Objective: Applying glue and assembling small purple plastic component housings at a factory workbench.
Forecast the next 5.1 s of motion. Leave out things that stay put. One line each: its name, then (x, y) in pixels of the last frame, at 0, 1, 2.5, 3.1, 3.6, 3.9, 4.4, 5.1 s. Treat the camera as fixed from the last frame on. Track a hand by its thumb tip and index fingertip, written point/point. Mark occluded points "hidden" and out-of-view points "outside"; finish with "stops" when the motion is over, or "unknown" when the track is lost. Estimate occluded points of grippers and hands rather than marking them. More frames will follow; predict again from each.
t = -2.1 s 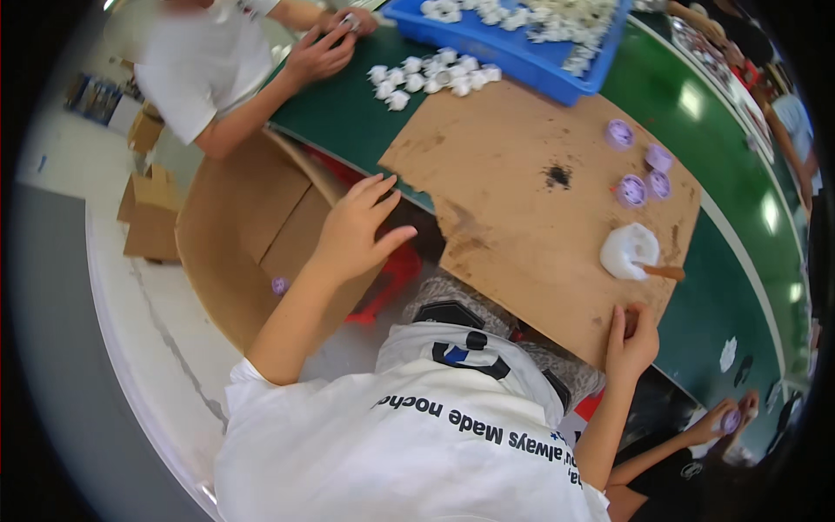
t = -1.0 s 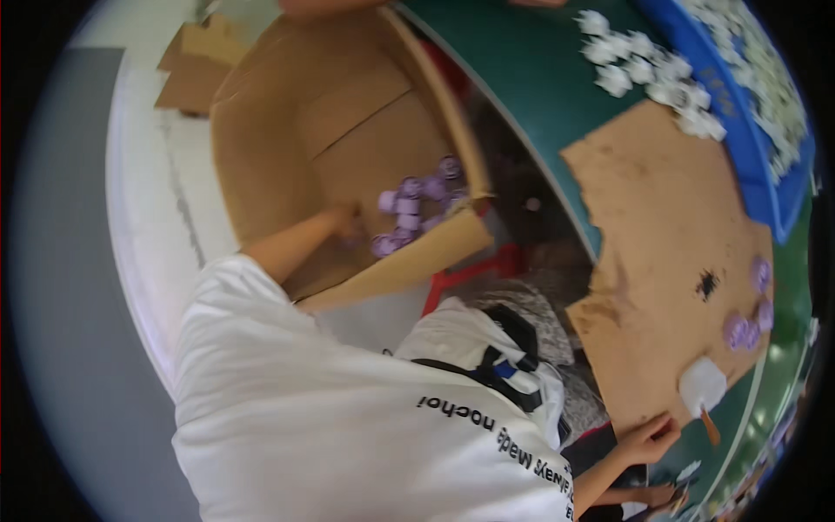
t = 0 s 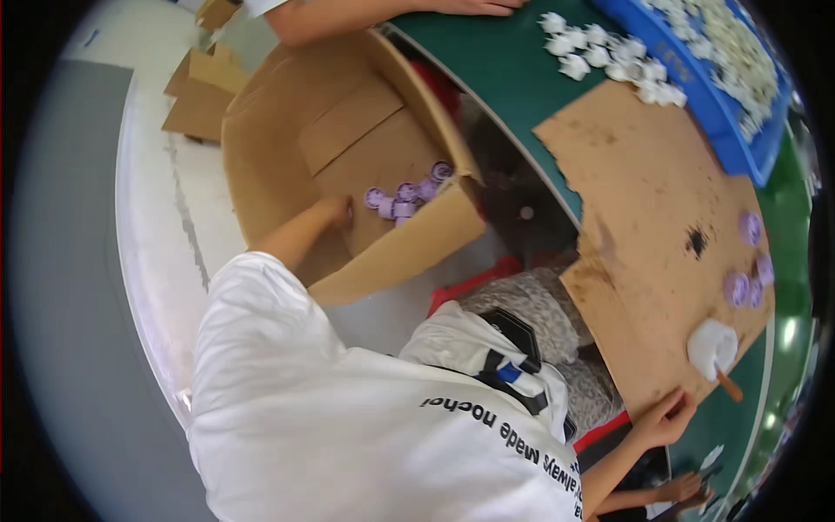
small bunch of purple housings: (356, 187) (465, 117) (699, 159) stops
bunch of purple housings: hidden hidden (404, 218) (403, 190) (389, 127) (742, 258) (756, 297) (754, 296)
left hand: (348, 225)/(349, 209) (496, 142)/(484, 78) (398, 247)/(396, 187) (409, 212)/(412, 183) (410, 192)/(404, 99) (717, 302)/(761, 273) (737, 314)/(771, 305) (494, 115)/(489, 111)

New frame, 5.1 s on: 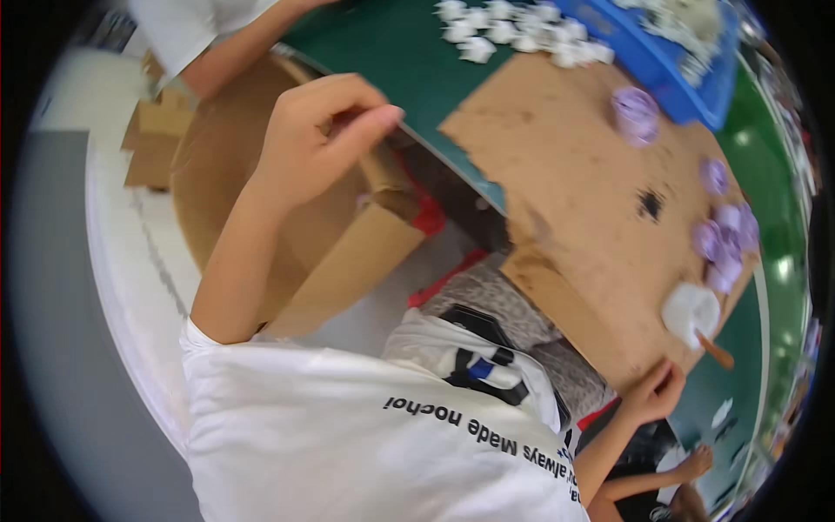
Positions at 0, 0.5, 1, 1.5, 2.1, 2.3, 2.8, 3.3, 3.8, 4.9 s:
bunch of purple housings: hidden (368, 261) (377, 238) (383, 230) (307, 206) (295, 174) (801, 271) (755, 272) (784, 311) hidden
bunch of purple housings: hidden hidden hidden (372, 193) (372, 193) hidden hidden hidden hidden (389, 196)
left hand: (385, 131)/(382, 126) (371, 255)/(365, 260) (391, 244)/(377, 223) (386, 245)/(382, 221) (296, 191)/(322, 187) (270, 148)/(310, 129) (809, 267)/(796, 264) (733, 286)/(739, 268) (773, 280)/(787, 259) (392, 223)/(402, 192)
right hand: (669, 362)/(669, 363) (685, 367)/(688, 367) (688, 370)/(692, 370) (685, 367)/(687, 369) (677, 366)/(677, 367) (667, 365)/(665, 368) (749, 380)/(754, 366) (765, 285)/(766, 281) (757, 259)/(750, 253) (774, 328)/(772, 317)

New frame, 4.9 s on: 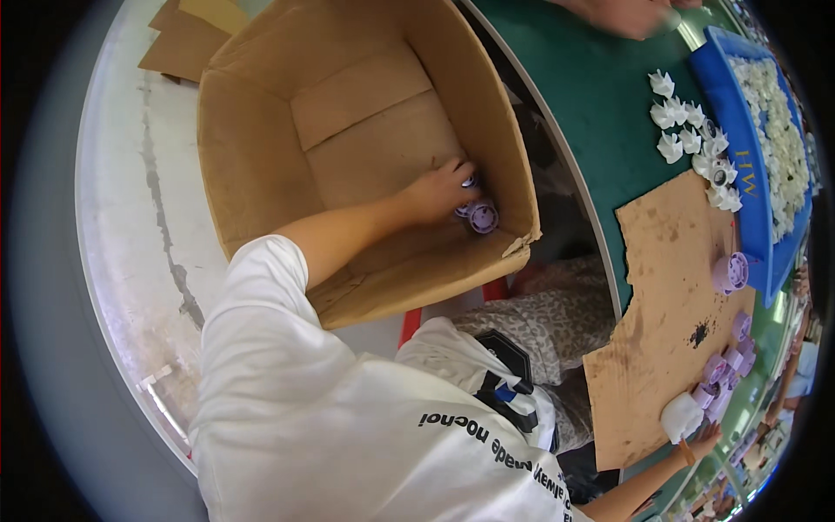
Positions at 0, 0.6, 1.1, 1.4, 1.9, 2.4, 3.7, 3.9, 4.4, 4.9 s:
bunch of purple housings: (466, 193) (452, 184) (454, 169) (688, 502) hidden hidden (708, 410) (699, 419) stops
purple round housing with wire: hidden hidden hidden hidden hidden hidden hidden hidden (441, 228) (405, 169)
purple round housing with wire: hidden hidden hidden hidden hidden hidden hidden hidden (450, 202) (415, 132)
left hand: (455, 220)/(480, 194) (447, 211)/(459, 182) (480, 209)/(524, 160) (650, 500)/(701, 511) outside/(706, 518) unknown
right hand: (720, 436)/(720, 425) (709, 452)/(711, 437) (693, 513)/(705, 498) outside/(740, 472) outside/(721, 488) outside/(725, 503) (707, 408)/(723, 404) (706, 409)/(722, 404) (712, 418)/(722, 413) (704, 441)/(710, 434)

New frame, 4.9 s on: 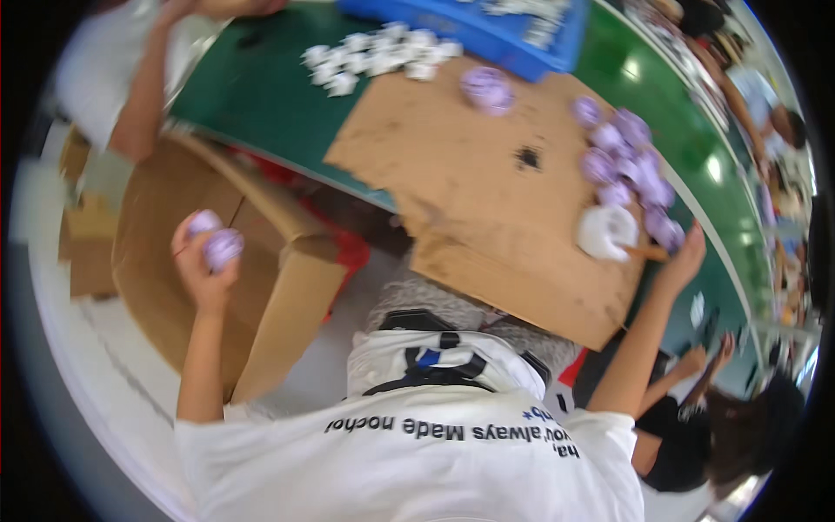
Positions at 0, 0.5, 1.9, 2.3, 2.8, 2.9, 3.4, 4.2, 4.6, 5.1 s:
wooden glue spatula: (645, 252) (645, 252) (645, 242) (632, 269) (595, 308) (596, 312) (595, 316) (643, 236) (627, 225) (624, 224)
purple round housing with wire: (223, 248) (536, 344) (559, 256) (549, 258) (596, 296) (598, 300) (599, 309) (537, 281) (512, 274) (473, 264)
purple round housing with wire: (203, 226) (538, 292) (577, 200) stops
left hand: (230, 258)/(211, 230) (520, 352)/(547, 317) (549, 282)/(558, 232) (542, 254)/(546, 215) (583, 296)/(587, 256) (584, 301)/(590, 260) (585, 315)/(592, 268) (522, 304)/(519, 252) (498, 296)/(492, 246) (456, 289)/(447, 237)
right hand: (692, 232)/(694, 221) (606, 353)/(633, 310) (659, 264)/(664, 255) (648, 294)/(648, 278) (629, 316)/(628, 304) (630, 318)/(628, 307) (635, 320)/(634, 310) (668, 247)/(673, 243) (648, 223)/(652, 221) (552, 139)/(562, 114)

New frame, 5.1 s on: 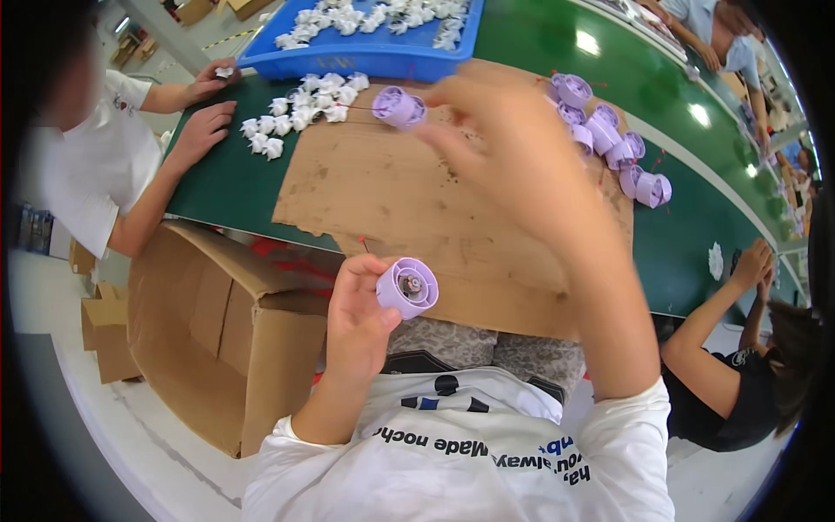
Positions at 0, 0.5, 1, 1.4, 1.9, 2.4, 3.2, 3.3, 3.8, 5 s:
wooden glue spatula: (582, 193) (580, 194) (580, 194) (580, 194) (580, 194) (580, 194) (580, 194) (580, 194) (578, 194) (577, 291)
purple round housing with wire: (408, 287) (345, 289) (344, 275) (419, 290) (458, 300) (576, 336) (670, 255) hidden hidden hidden
purple round housing with wire: (524, 186) (524, 186) (524, 186) (524, 186) (524, 186) (524, 186) (507, 206) (506, 223) (480, 257) (522, 283)
small white plastic impeller: hidden hidden (346, 105) (449, 279) (480, 296) (603, 336) hidden hidden hidden hidden
left hand: (398, 316)/(381, 265) (342, 317)/(325, 271) (341, 298)/(325, 254) (420, 324)/(403, 263) (458, 334)/(450, 271) (536, 359)/(547, 281) (500, 233)/(497, 195) (500, 250)/(497, 213) (453, 242)/(485, 238) (483, 245)/(538, 272)
right hand: (443, 129)/(444, 98) (338, 116)/(339, 111) (348, 126)/(356, 98) (454, 279)/(454, 270) (479, 314)/(483, 289) (558, 376)/(594, 298) (636, 225)/(653, 206) (607, 199)/(625, 180) (589, 188)/(597, 189) (609, 311)/(618, 302)

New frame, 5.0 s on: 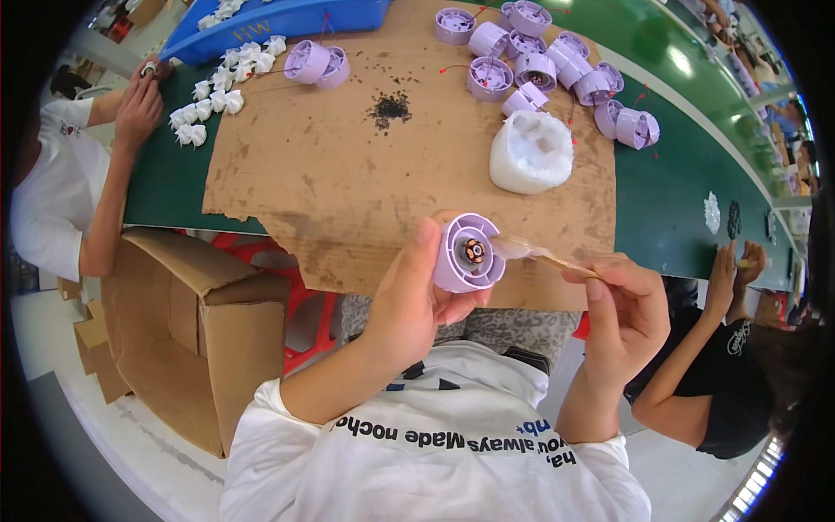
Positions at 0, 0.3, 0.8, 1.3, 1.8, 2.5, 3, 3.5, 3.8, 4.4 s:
wooden glue spatula: (545, 257) (534, 258) (529, 266) (536, 270) (563, 276) (546, 277) (618, 228) (536, 135) stops
purple round housing with wire: (468, 253) (478, 256) (477, 256) (471, 259) (479, 268) (483, 276) (460, 260) (417, 258) (354, 252) (271, 255)
left hand: (411, 211)/(492, 236) (430, 216)/(499, 244) (424, 216)/(503, 248) (419, 218)/(497, 250) (471, 287)/(477, 220) (486, 311)/(477, 248) (467, 299)/(454, 235) (432, 295)/(402, 230) (383, 288)/(331, 225) (305, 281)/(245, 237)
right hand: (588, 282)/(598, 272) (578, 280)/(590, 271) (585, 281)/(595, 276) (595, 284)/(607, 282) (602, 272)/(597, 262) (591, 269)/(584, 262) (658, 246)/(657, 231) (561, 123)/(563, 113) (445, 83)/(443, 38) (272, 66)/(276, 63)

